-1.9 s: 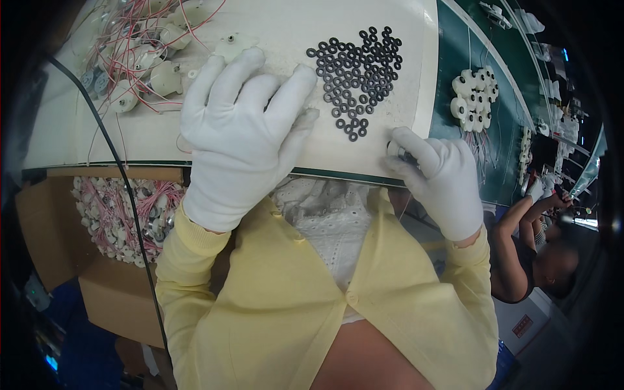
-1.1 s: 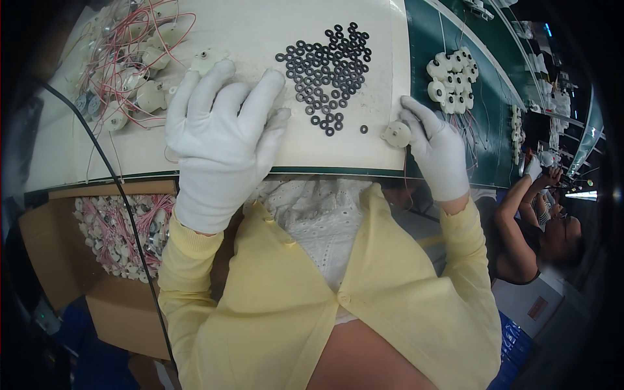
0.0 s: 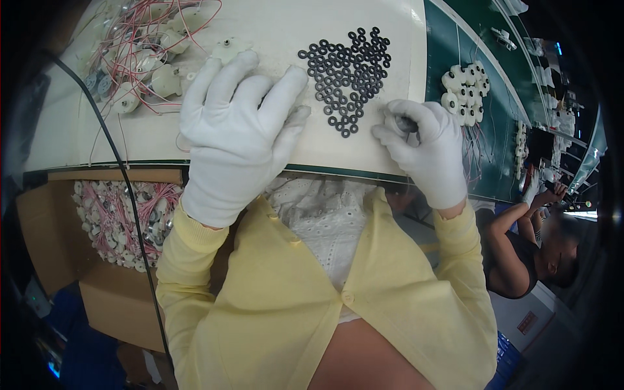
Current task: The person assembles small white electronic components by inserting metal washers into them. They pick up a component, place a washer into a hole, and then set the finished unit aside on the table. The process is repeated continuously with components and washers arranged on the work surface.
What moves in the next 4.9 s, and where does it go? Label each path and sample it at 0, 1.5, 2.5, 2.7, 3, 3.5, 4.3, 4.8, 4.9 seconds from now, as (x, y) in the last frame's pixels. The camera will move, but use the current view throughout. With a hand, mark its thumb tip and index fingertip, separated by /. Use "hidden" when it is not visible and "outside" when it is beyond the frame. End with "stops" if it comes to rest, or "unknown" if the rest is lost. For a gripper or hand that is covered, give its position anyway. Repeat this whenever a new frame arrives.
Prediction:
white geared motor with red wires: (401, 123) (384, 124) (399, 130) (406, 130) (430, 130) (494, 133) (472, 106) stops
white geared motor with red wires: hidden hidden hidden hidden hidden hidden (277, 119) (482, 193) (522, 210)
left hand: (286, 105)/(299, 72) (294, 110)/(304, 75) (289, 104)/(301, 70) (286, 105)/(300, 70) (281, 108)/(299, 72) (274, 112)/(288, 73) (272, 128)/(262, 64) (337, 160)/(366, 101) (283, 113)/(298, 63)
right hand: (378, 132)/(388, 112) (362, 128)/(377, 110) (399, 131)/(403, 112) (419, 124)/(418, 110) (419, 127)/(435, 108) (479, 128)/(495, 110) (497, 131)/(515, 114) (424, 245)/(511, 106) (471, 243)/(524, 126)

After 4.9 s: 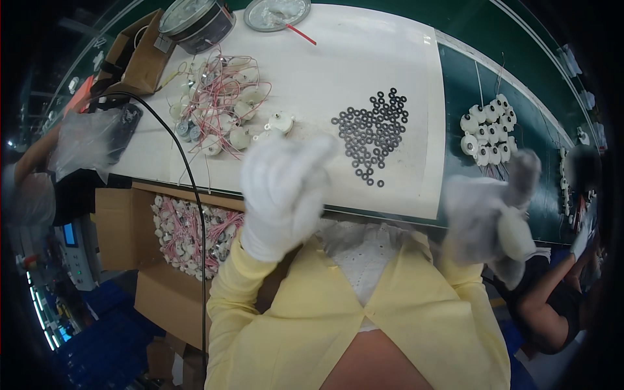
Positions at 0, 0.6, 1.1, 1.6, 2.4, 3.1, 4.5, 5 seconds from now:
white geared motor with red wires: (514, 234) (430, 185) (415, 188) (400, 184) (421, 176) (520, 140) hidden hidden
white geared motor with red wires: (280, 122) hidden hidden hidden hidden hidden hidden (421, 177)
white geared motor with red wires: (264, 139) (264, 139) (264, 139) (264, 139) (264, 139) (264, 139) (264, 139) (277, 146)
small black washer: (380, 183) (380, 183) (380, 183) (378, 185) (404, 177) (523, 135) hidden hidden
left hand: (313, 168)/(316, 135) (307, 133)/(307, 111) (324, 155)/(322, 127) (327, 156)/(324, 126) (320, 155)/(320, 127) (305, 156)/(307, 129) (267, 133)/(258, 117) (295, 139)/(290, 124)
right hand: (464, 271)/(505, 148) (420, 191)/(423, 168) (410, 200)/(408, 179) (406, 191)/(391, 179) (430, 188)/(430, 167) (525, 137)/(525, 124) (466, 238)/(431, 204) (419, 179)/(417, 161)

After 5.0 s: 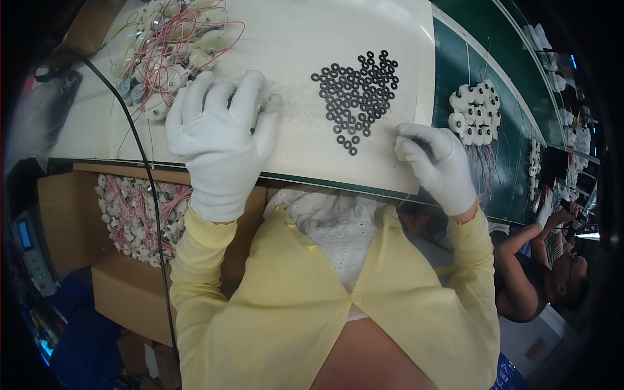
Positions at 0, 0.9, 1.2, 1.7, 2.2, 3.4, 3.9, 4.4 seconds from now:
white geared motor with red wires: (405, 148) (398, 148) (386, 132) (400, 153) (419, 158) (496, 111) hidden hidden
white geared motor with red wires: (252, 106) (279, 118) (280, 117) (282, 116) hidden (248, 144) (351, 168) (438, 196)
left hand: (264, 96)/(261, 76) (278, 109)/(272, 93) (280, 109)/(274, 94) (276, 110)/(276, 89) (276, 108)/(276, 84) (257, 132)/(259, 101) (410, 266)/(415, 239) (200, 5)/outside
right hand: (402, 150)/(401, 131) (388, 157)/(394, 138) (390, 144)/(382, 122) (415, 158)/(400, 144) (424, 158)/(422, 144) (496, 122)/(498, 96) (506, 189)/(456, 140) (451, 149)/(412, 194)

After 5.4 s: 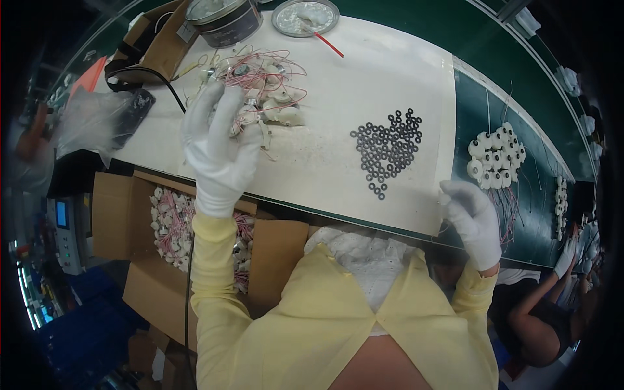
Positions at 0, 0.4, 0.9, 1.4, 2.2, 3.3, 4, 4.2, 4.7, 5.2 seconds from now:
white geared motor with red wires: (448, 202) (424, 185) (419, 180) (420, 193) (437, 196) (433, 216) (427, 191) (423, 187) (424, 197) (436, 188)
small black washer: hidden hidden hidden (408, 180) (408, 180) (408, 180) (408, 180) (408, 180) (418, 182) (426, 184)
left hand: (256, 127)/(243, 95) (303, 128)/(318, 106) (329, 190)/(325, 162) (337, 182)/(322, 169) (329, 178)/(320, 168) stops
right hand: (442, 205)/(438, 186) (424, 193)/(419, 170) (416, 185)/(411, 161) (421, 197)/(415, 178) (462, 200)/(462, 192) (433, 234)/(444, 219) (427, 197)/(425, 175) (424, 193)/(418, 174) (422, 202)/(422, 184) (435, 191)/(435, 179)

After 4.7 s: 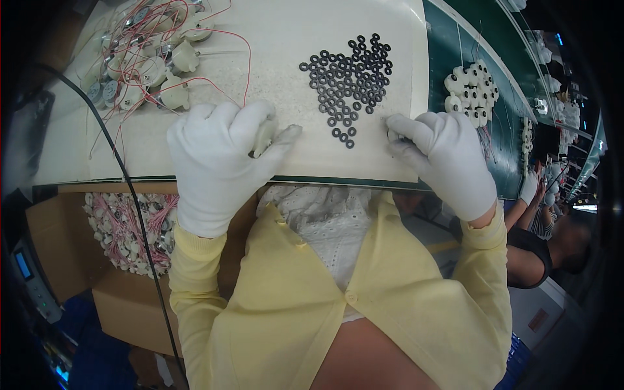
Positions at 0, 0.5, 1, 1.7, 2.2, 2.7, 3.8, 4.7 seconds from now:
white geared motor with red wires: (398, 137) (408, 126) (426, 137) (487, 111) hidden hidden hidden hidden
white geared motor with red wires: (263, 137) (260, 134) (253, 135) (225, 133) (258, 176) (449, 171) (393, 108) (390, 134)
small black washer: (391, 121) (400, 123) (435, 134) hidden hidden hidden hidden hidden
left hand: (275, 128)/(263, 118) (272, 127)/(262, 115) (274, 128)/(263, 114) (246, 138)/(227, 112) (310, 200)/(233, 99) (366, 195)/(389, 133) (238, 125)/(219, 83) (253, 129)/(239, 111)
right hand: (396, 144)/(395, 123) (409, 130)/(406, 116) (417, 141)/(434, 118) (483, 122)/(488, 99) (473, 142)/(506, 120) (463, 194)/(415, 96) (398, 117)/(387, 94) (386, 145)/(389, 122)

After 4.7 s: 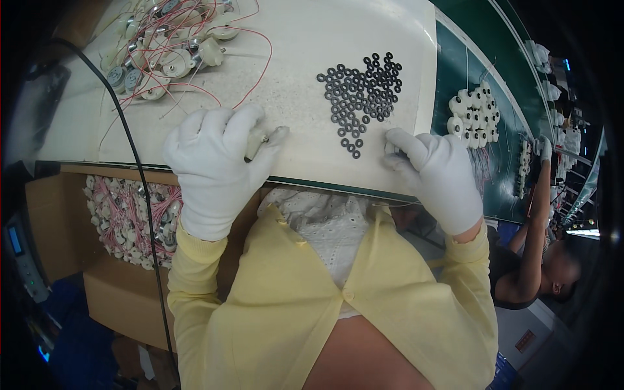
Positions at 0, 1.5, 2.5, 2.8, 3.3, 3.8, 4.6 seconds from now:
white geared motor with red wires: (394, 149) (507, 144) hidden hidden hidden hidden hidden
white geared motor with red wires: (255, 142) (230, 141) (425, 214) (492, 246) (517, 218) (451, 171) (393, 140)
white geared motor with red wires: hidden hidden hidden hidden hidden (263, 29) (268, 59)
left hand: (265, 132)/(255, 113) (247, 128)/(242, 115) (309, 197)/(315, 91) outside (278, 20)/(271, 2) (260, 41)/(247, 36) (274, 111)/(299, 80)
right hand: (389, 159)/(394, 138) (499, 149)/(505, 129) (303, 226)/(298, 166) (515, 248)/(436, 170) (536, 200)/(532, 214) (454, 156)/(429, 140) (394, 148)/(387, 127)

